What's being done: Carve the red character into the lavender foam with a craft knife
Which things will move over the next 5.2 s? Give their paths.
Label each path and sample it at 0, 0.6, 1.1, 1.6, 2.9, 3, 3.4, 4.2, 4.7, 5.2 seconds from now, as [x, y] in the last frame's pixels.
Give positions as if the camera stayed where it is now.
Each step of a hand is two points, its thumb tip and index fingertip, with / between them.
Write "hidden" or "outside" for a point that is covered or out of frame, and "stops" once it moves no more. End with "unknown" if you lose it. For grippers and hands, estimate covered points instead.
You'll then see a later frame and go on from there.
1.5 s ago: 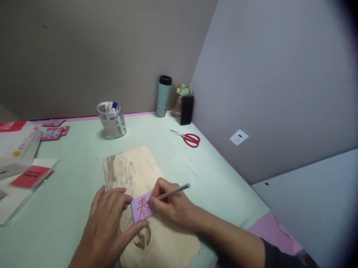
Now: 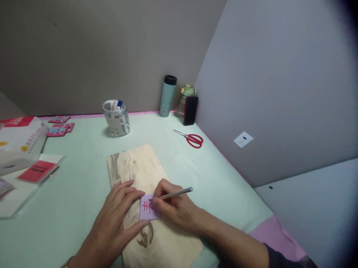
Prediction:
left hand: [146, 217]/[144, 196] [144, 217]/[143, 196] [145, 217]/[143, 197] [145, 216]/[143, 197] [146, 217]/[143, 199] [147, 220]/[141, 203] [140, 213]/[138, 212] stops

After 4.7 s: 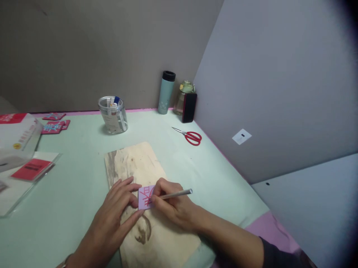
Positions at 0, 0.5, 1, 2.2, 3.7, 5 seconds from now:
silver craft knife: [171, 196] [171, 193] [170, 188] [171, 236] [176, 219] [162, 203]
left hand: [141, 210]/[135, 209] [141, 209]/[135, 209] [144, 213]/[136, 204] [143, 209]/[142, 187] [138, 202]/[138, 199] [121, 190]/[122, 184]
right hand: [154, 198]/[161, 202] [153, 198]/[160, 200] [153, 196]/[159, 199] [149, 214]/[155, 223] [149, 213]/[146, 213] [144, 214]/[143, 189]

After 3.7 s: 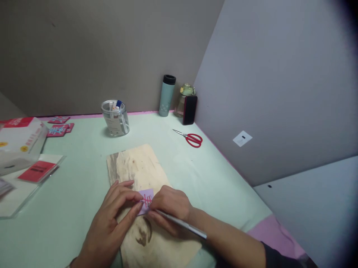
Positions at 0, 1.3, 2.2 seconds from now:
silver craft knife: [177, 221] [163, 205] [167, 194]
left hand: [140, 204]/[139, 201] [123, 192]/[123, 186] [126, 193]/[127, 181]
right hand: [150, 215]/[147, 215] [145, 217]/[144, 192] [161, 185]/[154, 179]

